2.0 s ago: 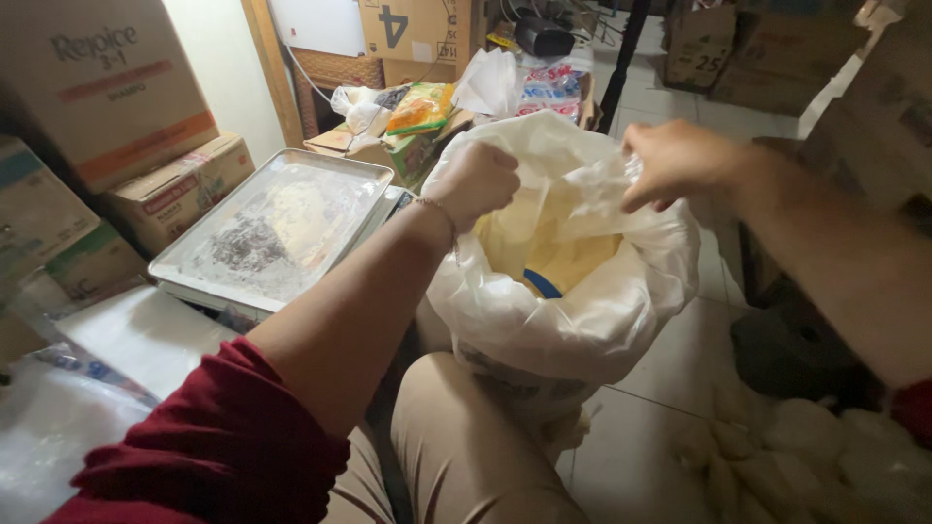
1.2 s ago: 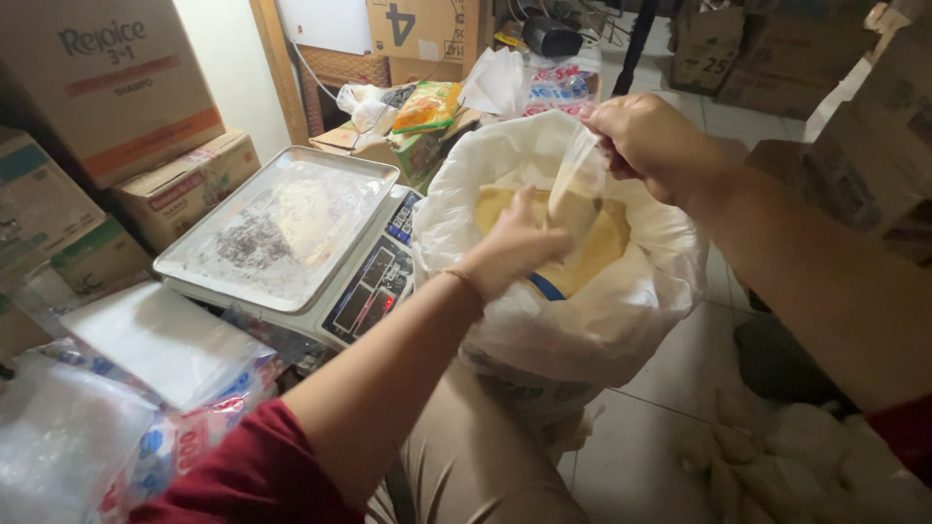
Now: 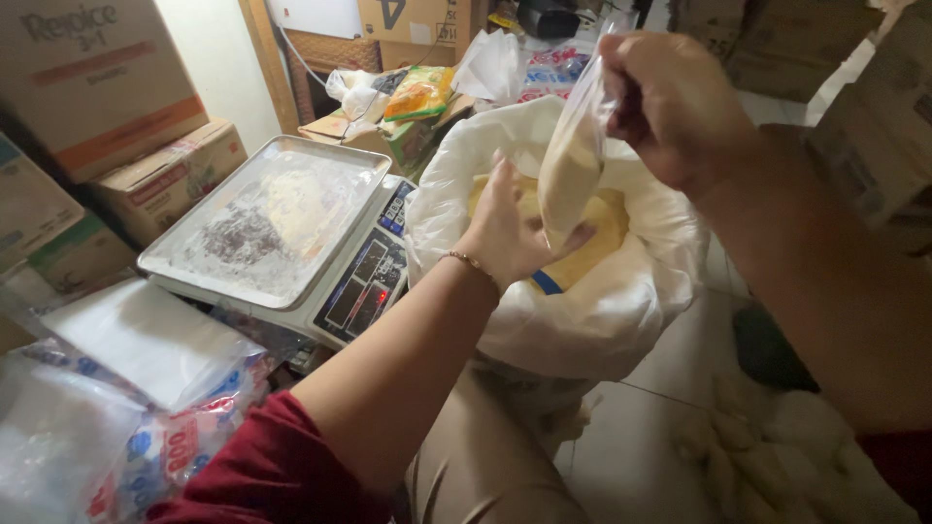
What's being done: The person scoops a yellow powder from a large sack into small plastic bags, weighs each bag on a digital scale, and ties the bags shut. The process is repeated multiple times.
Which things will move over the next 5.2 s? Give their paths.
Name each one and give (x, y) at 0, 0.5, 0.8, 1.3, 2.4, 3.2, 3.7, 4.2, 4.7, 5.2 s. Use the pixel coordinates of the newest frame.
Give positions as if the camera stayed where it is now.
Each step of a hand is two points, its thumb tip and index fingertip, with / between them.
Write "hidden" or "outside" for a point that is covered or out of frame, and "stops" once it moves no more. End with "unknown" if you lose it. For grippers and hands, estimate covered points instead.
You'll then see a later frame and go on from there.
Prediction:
small clear plastic bag of yellow powder: (572, 167) (418, 147) (289, 183) (247, 217) (261, 231) (244, 234) stops
blue plastic spoon: (546, 282) (546, 282) (546, 282) hidden hidden (510, 267) (507, 227) (513, 227) (543, 210) (424, 132)
left hand: (499, 166)/(526, 186) (449, 201)/(428, 156) (324, 238)/(292, 188) (259, 258)/(226, 209) (274, 252)/(224, 188) (329, 367)/(311, 303) (326, 414)/(317, 350) stops
right hand: (617, 44)/(614, 78) (445, 21)/(459, 50) (304, 92)/(317, 132) (278, 165)/(272, 190) (312, 176)/(319, 181) (512, 283)/(538, 266) (543, 249)/(543, 238) (539, 236)/(538, 254) (581, 220)/(569, 224) (472, 142)/(457, 152)

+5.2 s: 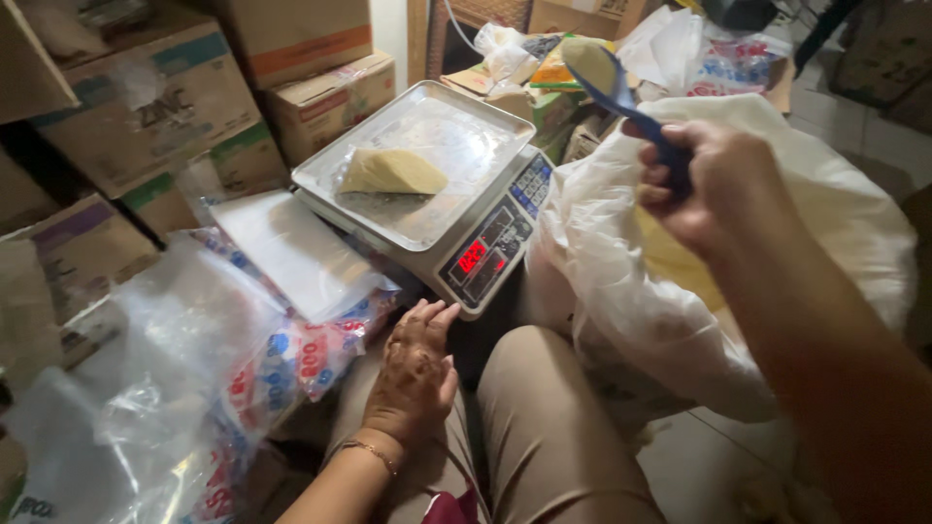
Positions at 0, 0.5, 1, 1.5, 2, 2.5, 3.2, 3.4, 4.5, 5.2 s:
blue plastic spoon: (625, 105) (511, 191) (495, 200) (471, 176) (464, 158) (510, 179) (514, 181) (502, 178) (748, 106) (648, 240)
right hand: (674, 126)/(650, 134) (520, 207)/(514, 208) (518, 225)/(502, 215) (500, 176)/(491, 188) (490, 167)/(488, 173) (534, 199)/(521, 200) (531, 200)/(525, 199) (525, 202)/(515, 200) (790, 142)/(766, 139) (669, 240)/(659, 254)

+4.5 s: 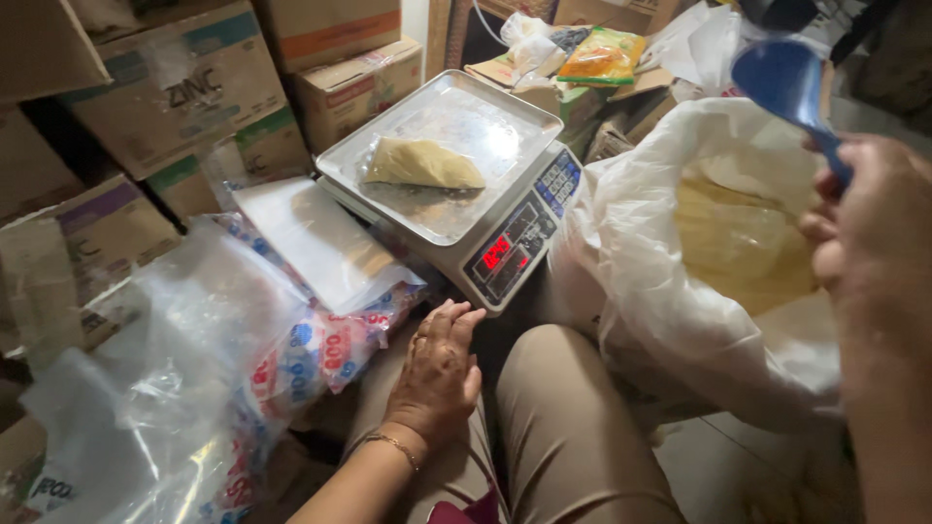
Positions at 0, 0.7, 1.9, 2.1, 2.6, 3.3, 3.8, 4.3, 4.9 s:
blue plastic spoon: (808, 114) (681, 246) (543, 180) (536, 187) (510, 176) (542, 186) (692, 107) (721, 231) hidden
right hand: (852, 153)/(825, 149) (704, 247)/(692, 261) (566, 202)/(560, 199) (559, 214)/(545, 208) (540, 199)/(523, 194) (573, 206)/(559, 207) (740, 149)/(716, 148) (774, 249)/(761, 256) (743, 218)/(742, 203)

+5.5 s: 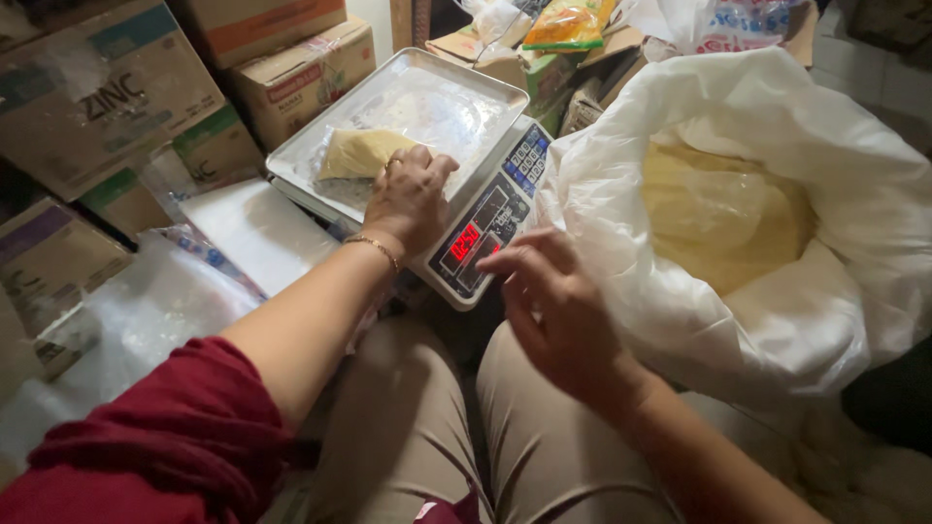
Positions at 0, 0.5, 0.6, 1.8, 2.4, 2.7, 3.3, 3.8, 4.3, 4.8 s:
small clear plastic bag of yellow powder: (364, 154) (360, 157) (362, 156) (497, 251) (563, 266) (570, 277) (615, 326) (525, 353) (409, 430) (369, 414)
left hand: (441, 195)/(454, 168) (444, 167)/(448, 168) (446, 166)/(447, 167) (504, 137)/(494, 133) (546, 206)/(536, 206) (583, 230)/(565, 226) (624, 313)/(596, 276) (510, 326)/(459, 324) (373, 411)/(360, 392) (332, 421)/(289, 412)
right hand: (514, 282)/(490, 264) (509, 317)/(492, 303) (511, 321)/(491, 308) (620, 182)/(580, 131) (620, 191)/(651, 183) (633, 198)/(667, 186) (660, 268)/(706, 252) (569, 308)/(575, 277) (436, 406)/(410, 368) (413, 387)/(424, 372)

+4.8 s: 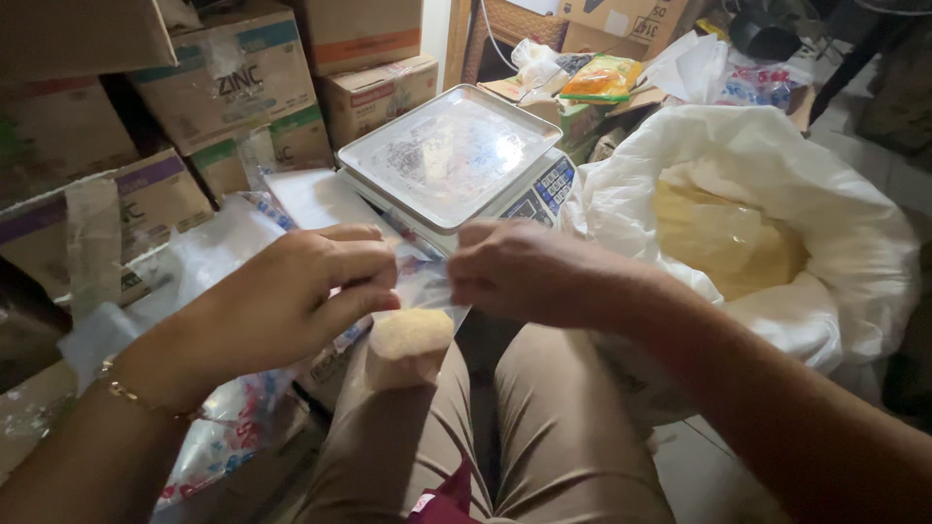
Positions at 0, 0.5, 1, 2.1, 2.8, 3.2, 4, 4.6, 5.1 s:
small clear plastic bag of yellow powder: (409, 338) (385, 344) (379, 344) (387, 324) (390, 332) (398, 363) (418, 370) (490, 340) hidden
left hand: (398, 304)/(367, 295) (355, 307)/(331, 298) (375, 311)/(372, 304) (413, 357)/(409, 323) (425, 351)/(422, 309) (434, 332)/(442, 333) (412, 319)/(431, 338) (501, 284)/(511, 298) (455, 314)/(473, 316)
right hand: (454, 304)/(462, 299) (416, 308)/(420, 296) (404, 347)/(388, 277) (419, 275)/(417, 201) (382, 314)/(368, 260) (379, 307)/(377, 302) (442, 318)/(435, 289) (466, 314)/(460, 297) (435, 342)/(437, 321)

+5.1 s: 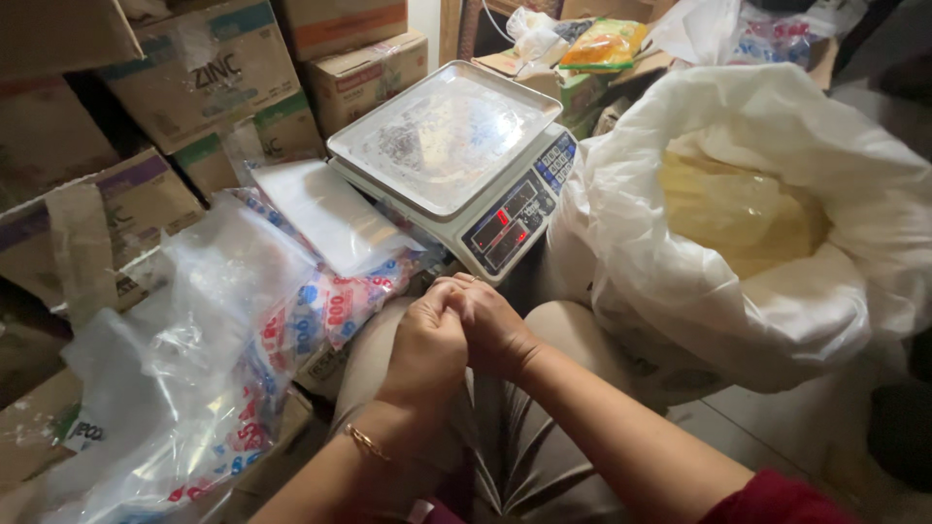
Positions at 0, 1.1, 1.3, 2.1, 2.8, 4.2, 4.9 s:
small clear plastic bag of yellow powder: hidden (396, 351) (394, 355) (398, 361) (406, 294) (403, 356) (401, 367)
left hand: (453, 305)/(471, 306) (401, 314)/(401, 256) (418, 329)/(420, 306) (403, 310)/(420, 321) (420, 262)/(406, 256) (392, 288)/(394, 292) (407, 306)/(417, 297)
right hand: (435, 333)/(436, 312) (379, 306)/(364, 289) (377, 322)/(370, 312) (417, 314)/(387, 283) (443, 280)/(447, 302) (400, 300)/(407, 296) (414, 312)/(425, 292)

